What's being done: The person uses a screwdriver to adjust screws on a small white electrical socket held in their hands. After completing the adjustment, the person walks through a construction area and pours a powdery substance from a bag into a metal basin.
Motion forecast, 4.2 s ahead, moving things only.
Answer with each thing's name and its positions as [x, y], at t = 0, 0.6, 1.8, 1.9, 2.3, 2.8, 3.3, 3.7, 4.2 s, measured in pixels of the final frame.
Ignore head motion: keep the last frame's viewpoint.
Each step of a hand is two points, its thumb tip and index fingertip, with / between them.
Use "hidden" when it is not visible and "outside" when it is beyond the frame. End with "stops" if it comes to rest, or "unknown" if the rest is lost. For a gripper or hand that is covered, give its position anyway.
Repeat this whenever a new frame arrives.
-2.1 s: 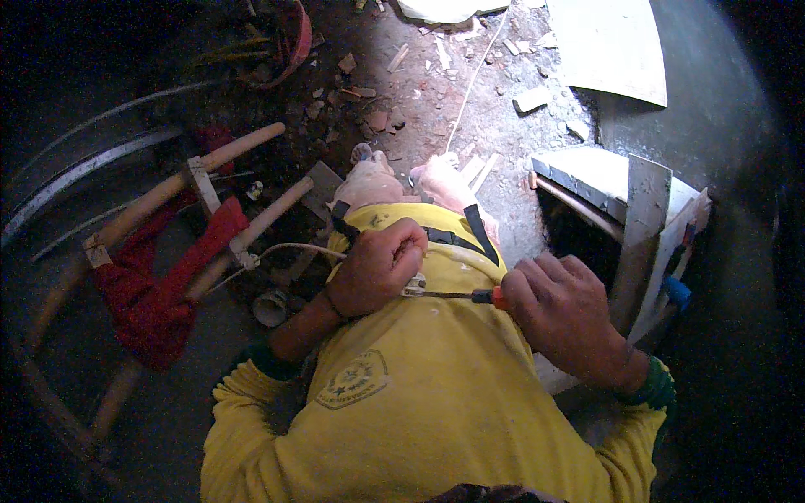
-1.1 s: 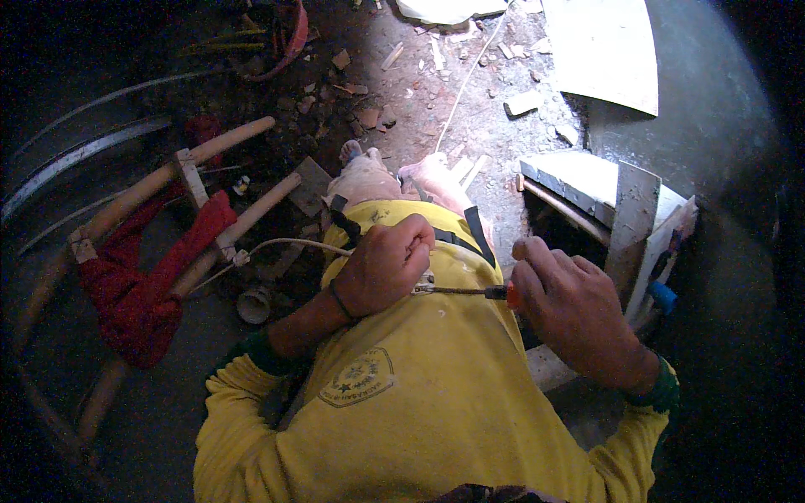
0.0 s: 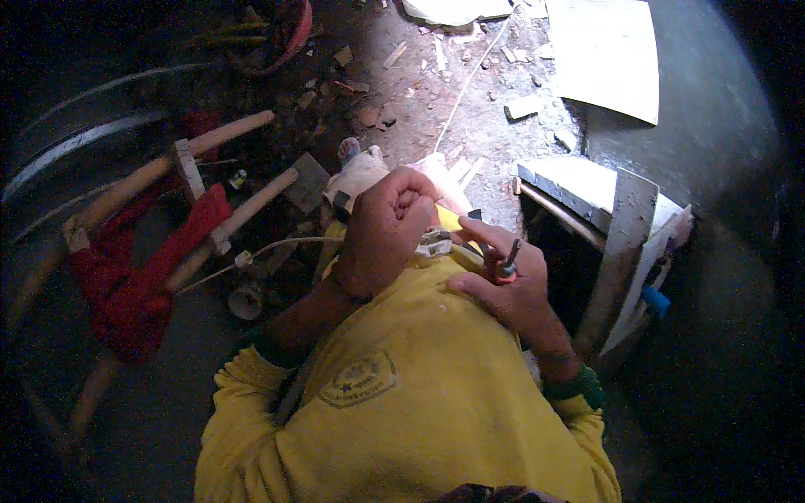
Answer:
red-handled screwdriver: [508, 267] [495, 271] [484, 263] [485, 263] [483, 258] [481, 261] [480, 264] [481, 264] [484, 258]
left hand: [425, 204]/[428, 200] [430, 210]/[432, 206] [403, 236]/[411, 221] [399, 239]/[410, 222] [397, 247]/[413, 227] [397, 249]/[411, 229] [398, 254]/[413, 237] [402, 251]/[416, 236] [407, 250]/[420, 231]
right hand: [454, 277]/[465, 230] [447, 261]/[452, 229] [428, 263]/[436, 236] stops

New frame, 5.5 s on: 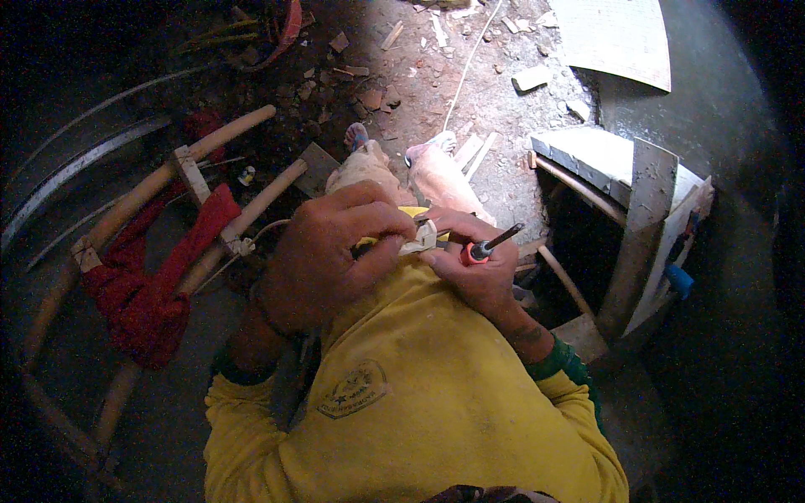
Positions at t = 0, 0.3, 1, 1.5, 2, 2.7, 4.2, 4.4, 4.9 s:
red-handled screwdriver: [479, 251] [469, 256] [462, 250] [465, 246] [459, 251] [471, 252] [456, 259] [456, 260] [462, 257]
left hand: [398, 237]/[402, 229] [391, 239]/[393, 232] [386, 233]/[387, 224] [401, 225]/[398, 218] [396, 231]/[406, 209] [362, 224]/[374, 216] [386, 255]/[389, 242] stops

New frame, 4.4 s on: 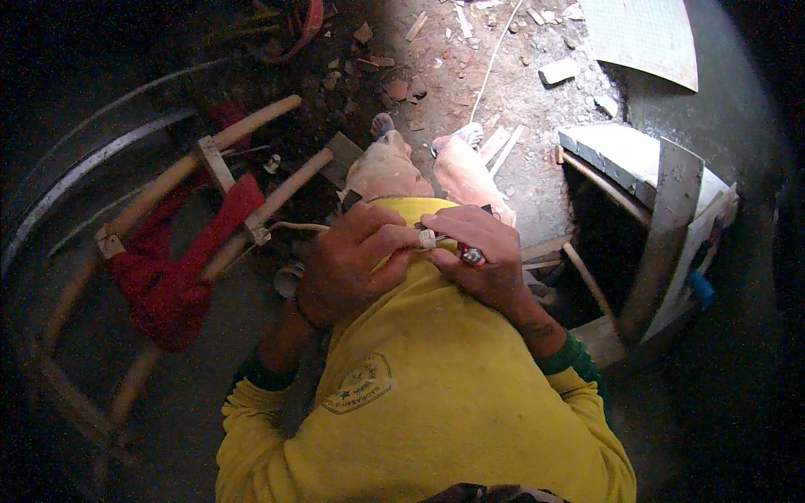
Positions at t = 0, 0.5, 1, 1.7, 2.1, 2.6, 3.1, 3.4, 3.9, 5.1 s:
red-handled screwdriver: [472, 255] [478, 253] [488, 250] [480, 245] [479, 247] [479, 249] [462, 220] [422, 148] [483, 64] hidden
white electrical plug with cord: [425, 239] [426, 236] [438, 236] [432, 230] [432, 232] [430, 234] [416, 209] [386, 165] [388, 125] [388, 144]
left hand: [405, 249]/[407, 240] [407, 249]/[400, 239] [415, 244]/[405, 235] [410, 241]/[401, 236] [410, 243]/[405, 235] [411, 239]/[401, 237] [402, 217]/[394, 211] [381, 169]/[376, 169] [385, 130]/[380, 128] [389, 148]/[384, 146]
right hand: [437, 251]/[429, 221] [433, 252]/[432, 216] [440, 249]/[438, 211] [436, 245]/[430, 208] [434, 249]/[428, 210] [434, 252]/[427, 213] [430, 230]/[423, 198] [418, 153]/[413, 138] [469, 61]/[468, 62] outside

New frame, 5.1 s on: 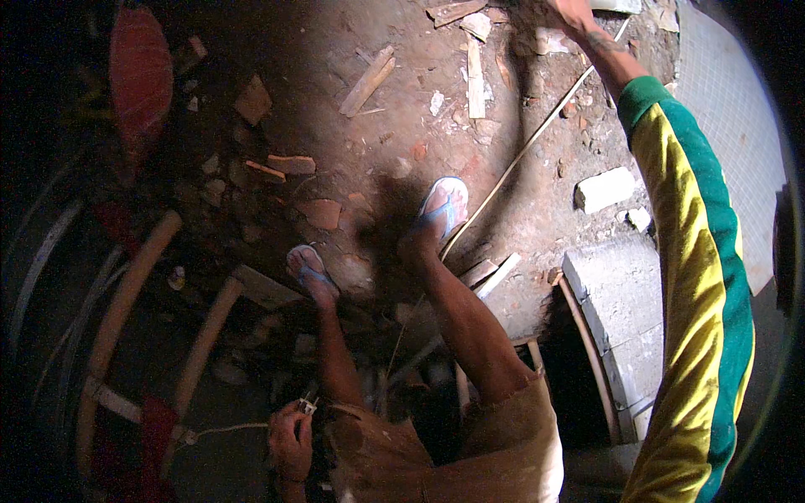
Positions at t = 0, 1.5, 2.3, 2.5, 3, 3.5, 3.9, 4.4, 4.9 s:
red-handled screwdriver: hidden [476, 107] [420, 279] [400, 309] [346, 368] [357, 375] [354, 378] [357, 374] [370, 377]
white electrical plug with cord: [306, 406] [314, 407] [317, 408] [325, 407] [315, 378] [327, 389] [327, 389] [329, 388] [339, 388]
left hand: [307, 419]/[301, 416] [313, 420]/[306, 414] [314, 419]/[308, 415] [319, 414]/[314, 410] [309, 384]/[305, 378] [319, 394]/[317, 390] [321, 397]/[318, 395] [325, 398]/[322, 396] [334, 396]/[330, 392]
right hand: outside [460, 104]/[461, 120] [396, 275]/[401, 277] [378, 306]/[379, 311] [329, 377]/[319, 358] [334, 389]/[329, 372] [335, 392]/[329, 378] [336, 391]/[331, 375] [346, 392]/[342, 375]

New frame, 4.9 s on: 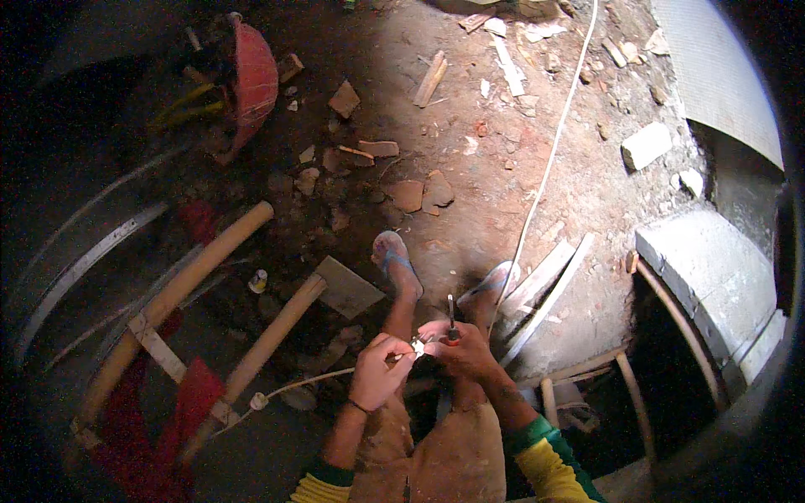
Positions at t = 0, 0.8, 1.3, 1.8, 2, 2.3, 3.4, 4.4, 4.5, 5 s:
red-handled screwdriver: [453, 332] [449, 333] [452, 334] [452, 343] [433, 357] [426, 352] [549, 60] [427, 378] [399, 445] outside
white electrical plug with cord: [418, 346] [414, 343] [413, 350] [403, 338] [388, 334] [363, 334] [371, 311] [290, 389] [273, 416] [232, 482]
left hand: [411, 356]/[407, 353] [410, 350]/[404, 349] [414, 359]/[408, 341] [405, 348]/[396, 324] [394, 344]/[379, 322] [374, 342]/[352, 321] [378, 316]/[361, 295] [293, 415]/[279, 336] [278, 442]/[260, 361] [238, 495]/[204, 437]
right hand: [425, 348]/[422, 333] [422, 346]/[423, 336] [422, 350]/[420, 336] [424, 341]/[425, 340] [405, 349]/[405, 344] [400, 339]/[403, 331] [547, 59]/[550, 60] [356, 384]/[367, 361] [320, 438]/[333, 414] [260, 495]/[257, 482]

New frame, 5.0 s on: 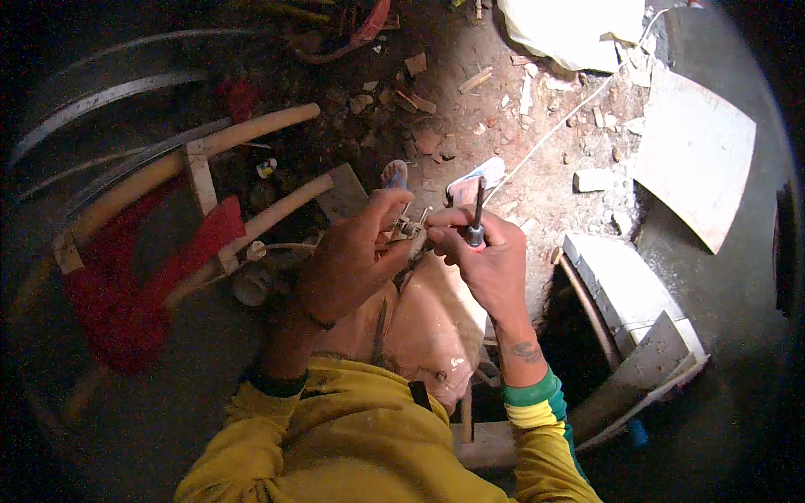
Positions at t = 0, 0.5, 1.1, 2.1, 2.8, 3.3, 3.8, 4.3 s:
red-handled screwdriver: [475, 233] [469, 251] [462, 275] [431, 342] [417, 371] [438, 342] stops
white electrical plug with cord: [410, 230] [412, 237] [411, 248] [377, 320] [354, 313] [386, 325] [388, 322] [389, 331]
left hand: [411, 239]/[406, 197] [410, 255]/[407, 210] [413, 267]/[412, 229] [396, 326]/[392, 303] [385, 330]/[382, 306] [399, 343]/[404, 299] [399, 339]/[398, 300] [397, 341]/[404, 306]
right hand: [436, 231]/[436, 223] [427, 251]/[435, 244] [435, 262]/[431, 250] [416, 325]/[407, 323] [400, 352]/[399, 330] [403, 332]/[412, 328] [402, 330]/[410, 326] [397, 333]/[405, 334]

